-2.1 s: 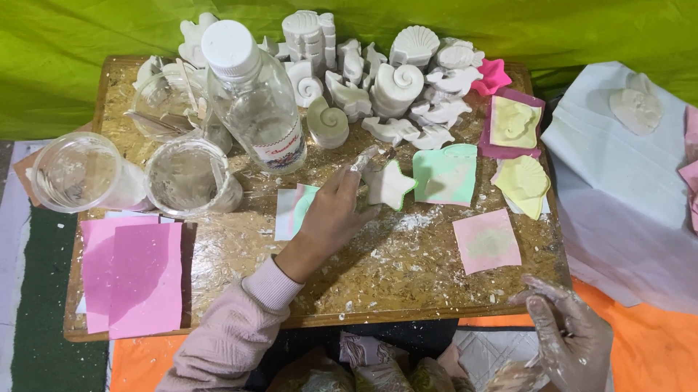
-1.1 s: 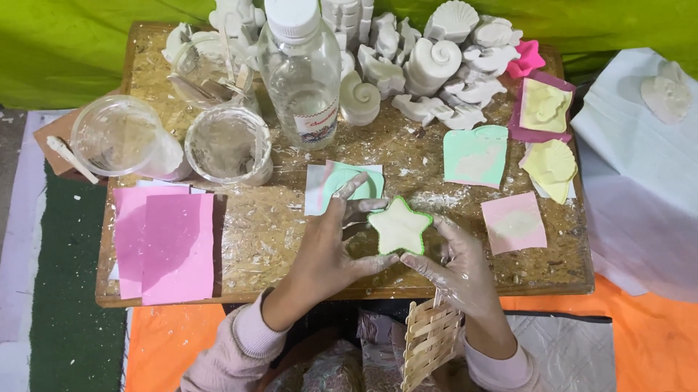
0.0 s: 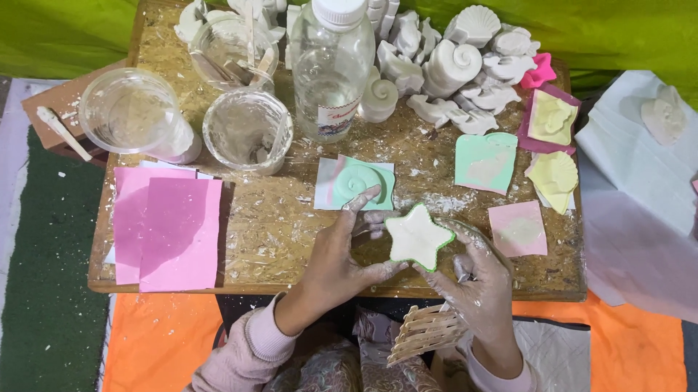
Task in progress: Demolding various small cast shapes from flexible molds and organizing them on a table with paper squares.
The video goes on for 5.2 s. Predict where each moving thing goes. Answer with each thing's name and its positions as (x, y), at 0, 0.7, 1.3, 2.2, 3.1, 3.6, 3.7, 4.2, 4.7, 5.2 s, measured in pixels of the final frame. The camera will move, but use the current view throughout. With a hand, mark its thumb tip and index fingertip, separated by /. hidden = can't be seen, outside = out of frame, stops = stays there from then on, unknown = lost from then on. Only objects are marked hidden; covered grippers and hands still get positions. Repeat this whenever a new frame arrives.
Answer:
green star mold with white plaster: (418, 236) (425, 171) (429, 153) stops
woven wooden stick fan: (428, 332) (448, 318) (453, 325) (495, 257) (464, 245) (446, 273) (484, 231) (442, 252) (410, 287) (400, 307)
mint green snail shape on paper squares: (356, 184) (356, 184) (356, 184) (356, 184) (356, 184) (356, 184) (356, 184) (356, 184) (356, 184) (355, 201)
left hand: (406, 269)/(378, 191) (410, 199)/(407, 170) (412, 171)/(409, 132) (337, 229)/(369, 191) (363, 247)/(371, 200) (325, 237)/(330, 206) (316, 235)/(324, 210) (332, 253)/(331, 231) (330, 231)/(326, 226) (341, 215)/(337, 216)
right hand: (429, 265)/(447, 221) (466, 256)/(476, 231) (498, 300)/(510, 305) (580, 280)/(580, 285) (541, 283)/(559, 286) (535, 281)/(548, 279) (536, 282)/(550, 284) (512, 283)/(531, 284) (449, 256)/(451, 237) (363, 229)/(370, 204)

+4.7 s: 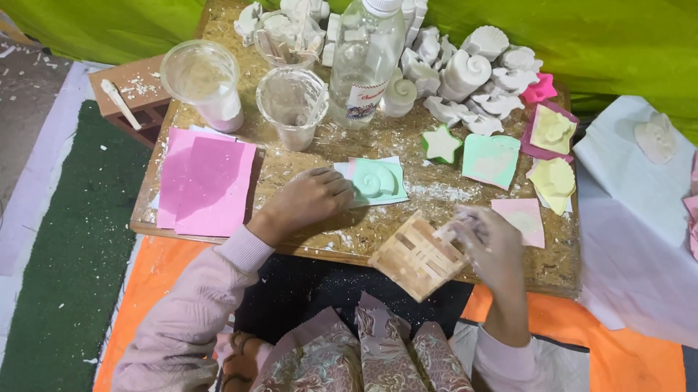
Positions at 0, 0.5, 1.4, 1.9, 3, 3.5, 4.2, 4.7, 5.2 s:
woven wooden stick fan: (419, 256) (412, 269) stops
mint green snail shape on paper squares: (373, 182) (378, 176) (398, 165) (418, 158) (417, 161) (374, 188) (377, 193) (376, 186) (389, 180)
bright pink paper sheet: (215, 186) (215, 186) (215, 186) (223, 187) (380, 194) (369, 214) (369, 222) stops
left hand: (351, 200)/(347, 196) (364, 183)/(360, 183) (243, 182)/(241, 174) (208, 210)/(174, 192) (348, 188)/(345, 169) (345, 205)/(337, 182) (350, 218)/(347, 212) (356, 217)/(361, 211) (368, 189)/(362, 189)
right hand: (456, 227)/(459, 212) (379, 204)/(387, 184) (406, 163)/(411, 163) (441, 152)/(443, 150) (430, 159)/(432, 161) (388, 196)/(389, 191) (405, 200)/(405, 184) (381, 213)/(383, 201) (390, 200)/(391, 196)

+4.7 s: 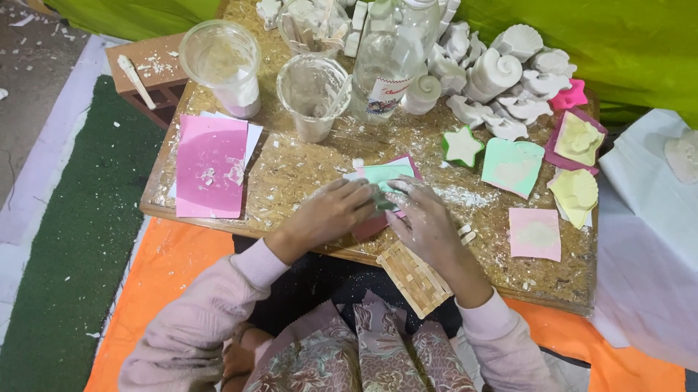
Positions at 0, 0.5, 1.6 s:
mint green snail shape on paper squares: (386, 183) (396, 183) (370, 195)
left hand: (365, 214)/(371, 208) (380, 186)/(374, 186) (340, 211)/(333, 211)
right hand: (390, 212)/(394, 200) (401, 199)/(402, 194) (368, 211)/(373, 197)

